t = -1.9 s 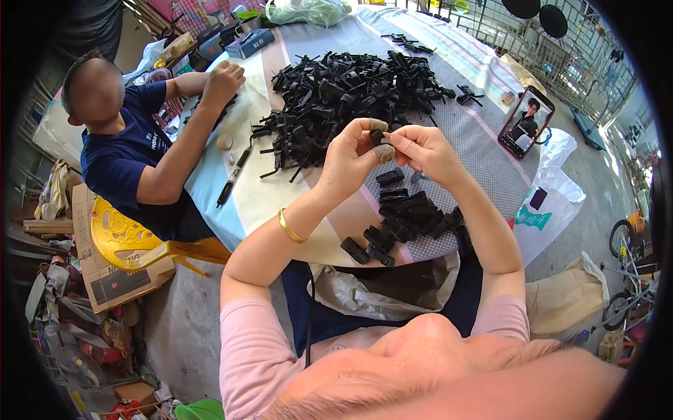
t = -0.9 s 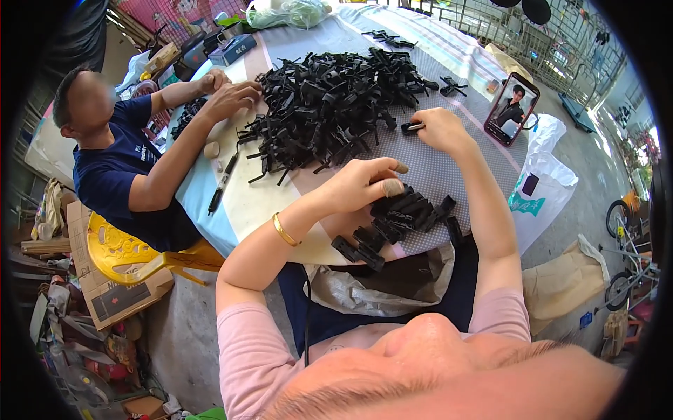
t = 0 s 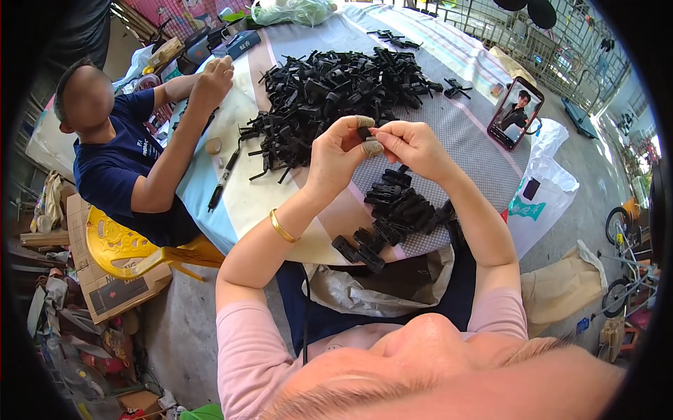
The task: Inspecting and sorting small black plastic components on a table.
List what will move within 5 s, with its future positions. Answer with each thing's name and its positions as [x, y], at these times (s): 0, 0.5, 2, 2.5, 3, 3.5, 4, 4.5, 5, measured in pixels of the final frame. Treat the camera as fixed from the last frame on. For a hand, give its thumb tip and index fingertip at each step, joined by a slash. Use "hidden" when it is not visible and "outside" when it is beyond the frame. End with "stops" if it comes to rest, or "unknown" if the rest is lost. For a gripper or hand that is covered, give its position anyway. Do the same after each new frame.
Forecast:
small metal trimming tool: [376, 135] hidden hidden [402, 115] [392, 113] [393, 135] [399, 141] [405, 147] [411, 154]
black plastic component: [364, 132] [357, 135] [368, 136] [392, 173] [404, 182] hidden hidden hidden hidden
black plastic component: hidden hidden hidden hidden [387, 123] [364, 130] [361, 134] [357, 138] [387, 138]
left hand: [372, 143]/[368, 123] [366, 142]/[362, 124] [370, 148]/[367, 132] [393, 180]/[398, 156] [380, 155]/[378, 140] [375, 148]/[367, 115] [371, 145]/[364, 128] [369, 144]/[359, 124] [375, 176]/[373, 116]
right hand: [377, 135]/[370, 140] [375, 132]/[369, 140] [381, 138]/[379, 143] [398, 121]/[399, 107] [381, 121]/[382, 117] [383, 141]/[373, 133] [375, 138]/[369, 143] [375, 136]/[364, 141] [391, 133]/[388, 126]

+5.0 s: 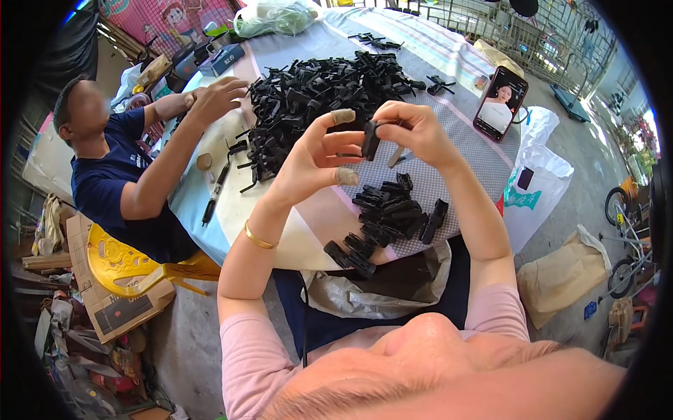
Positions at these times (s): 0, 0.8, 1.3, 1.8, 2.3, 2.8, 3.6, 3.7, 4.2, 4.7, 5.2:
small metal trimming tool: [395, 154] [359, 139] [382, 136] [402, 133] [419, 132] [398, 135] [358, 143] [357, 143] [372, 127] [396, 144] [390, 156]
black plastic component: [370, 141] [351, 135] [345, 150] [389, 184] hidden hidden hidden hidden hidden hidden hidden
black plastic component: hidden hidden hidden [379, 121] [384, 102] [357, 172] [346, 137] [345, 138] [347, 139] [369, 150] [355, 134]
left hand: [361, 179]/[354, 120] [356, 147]/[348, 135] [349, 150]/[348, 136] [387, 193]/[393, 175] [361, 146]/[365, 132] [357, 165]/[371, 160] [354, 148]/[347, 129] [354, 147]/[346, 130] [356, 148]/[345, 121] [355, 176]/[358, 142] [353, 146]/[354, 143]
right hand: [373, 136]/[371, 128] [366, 139]/[363, 140] [360, 144]/[359, 152] [378, 129]/[383, 113] [398, 111]/[395, 105] [379, 173]/[365, 161] [361, 140]/[352, 142] [360, 141]/[352, 144] [360, 140]/[360, 133] [375, 137]/[370, 130] [372, 125]/[367, 126]

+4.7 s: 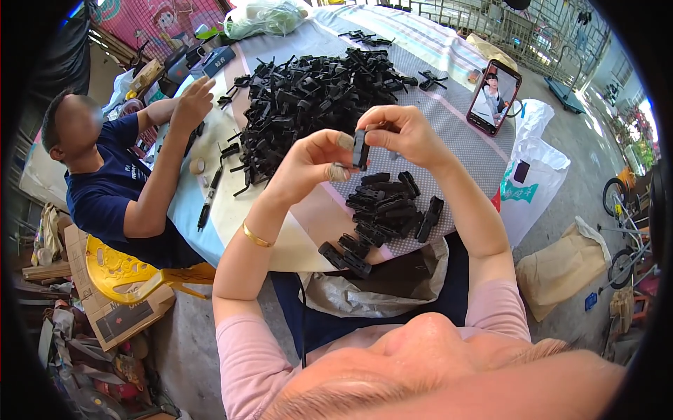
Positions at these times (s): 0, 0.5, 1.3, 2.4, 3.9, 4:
small metal trimming tool: [387, 142] [381, 154] hidden [366, 129] [353, 127] [352, 129]
black plastic component: [360, 149] [345, 134] [340, 142] hidden hidden hidden
left hand: [346, 176]/[349, 141] [344, 146]/[345, 142] [350, 148]/[343, 135] [375, 174]/[384, 174] [345, 148]/[332, 112] [345, 146]/[332, 112]
right hand: [365, 136]/[360, 129] [362, 124]/[357, 125] [359, 138]/[359, 137] [373, 134]/[366, 126] [345, 139]/[345, 124] [345, 140]/[345, 126]

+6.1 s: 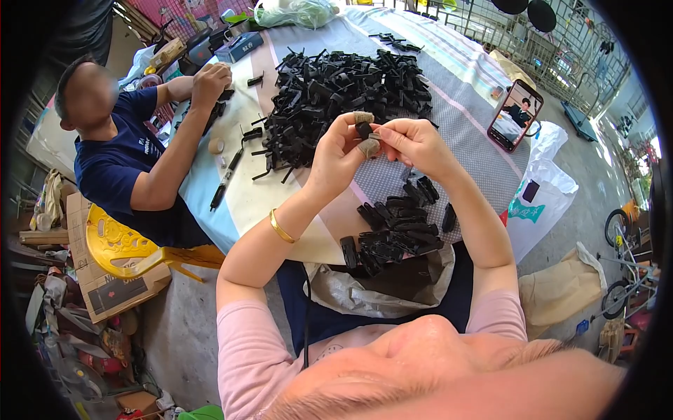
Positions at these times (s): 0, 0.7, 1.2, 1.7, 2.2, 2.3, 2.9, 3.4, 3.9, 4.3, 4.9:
small metal trimming tool: [376, 136] [420, 122] [408, 142] hidden hidden hidden [385, 137] [418, 161] [407, 151] [422, 126] [437, 98]
black plastic component: [364, 130] [389, 182] hidden hidden hidden hidden hidden hidden hidden hidden hidden
black plastic component: hidden [395, 148] [393, 142] [373, 136] [365, 134] [364, 133] [368, 146] [399, 146] [374, 133] [373, 136] [394, 175]
left hand: [372, 143]/[368, 120] [394, 192]/[402, 163] [388, 173]/[390, 148] [379, 156]/[372, 117] [373, 144]/[368, 122] [373, 144]/[368, 122] [385, 154]/[366, 109] [384, 163]/[389, 138] [383, 148]/[377, 132] [379, 147]/[375, 132] [398, 181]/[401, 163]
right hand: [381, 130]/[373, 139] [420, 127]/[410, 117] [405, 149]/[410, 144] [376, 140]/[379, 149] [379, 137]/[371, 139] [380, 137]/[371, 140] [377, 145]/[383, 135] [407, 130]/[400, 125] [397, 127]/[390, 128] [388, 143]/[386, 147] [432, 105]/[433, 99]

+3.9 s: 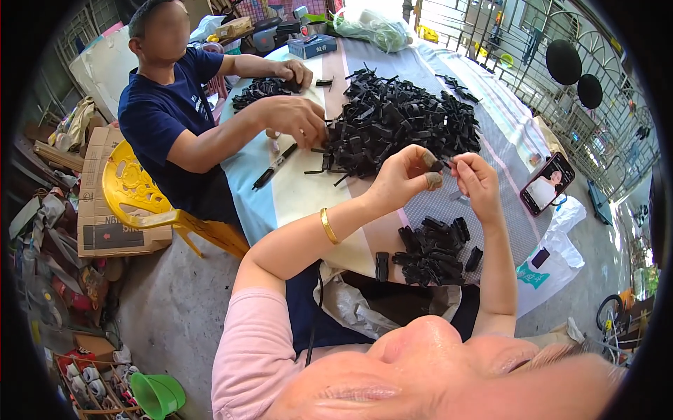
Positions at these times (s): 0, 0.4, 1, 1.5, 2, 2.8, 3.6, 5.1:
small metal trimming tool: [455, 191] [470, 172] [486, 151] [470, 160] [439, 180] hidden [459, 198] [455, 163]
black plastic component: [435, 167] [433, 169] [439, 208] hidden hidden hidden hidden hidden
black plastic component: hidden hidden hidden [462, 145] [421, 162] [414, 175] [449, 181] [429, 185]
left hand: [436, 182]/[434, 167] [433, 180]/[433, 166] [438, 216]/[445, 200] [440, 193]/[439, 162] [427, 176]/[432, 144] [427, 178]/[429, 163] [437, 198]/[444, 170] [432, 195]/[430, 180]
right hand: [453, 168]/[446, 167] [442, 179]/[438, 182] [481, 157]/[482, 152] [465, 169]/[466, 165] [432, 185]/[430, 178] [433, 176]/[423, 175] [456, 174]/[454, 166] [443, 170]/[444, 167]

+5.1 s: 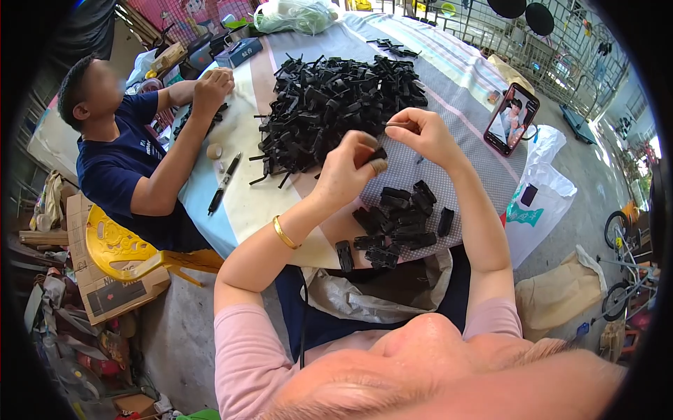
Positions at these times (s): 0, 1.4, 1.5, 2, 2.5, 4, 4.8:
small metal trimming tool: [397, 125] [381, 141] [383, 138] [375, 142] hidden [377, 136] [405, 117]
black plastic component: hidden [363, 146] [365, 143] [357, 137] [353, 141] [364, 134] [381, 157]
left hand: [382, 166]/[375, 151] [377, 162]/[355, 103] [374, 163]/[360, 107] [367, 152]/[356, 122] [364, 149]/[359, 134] [367, 148]/[362, 139] [383, 168]/[384, 144]
right hand: [385, 137]/[387, 133] [376, 150]/[373, 137] [378, 149]/[375, 137] [380, 136]/[368, 139] [371, 143]/[363, 148] [382, 135]/[379, 139] [396, 123]/[399, 119]

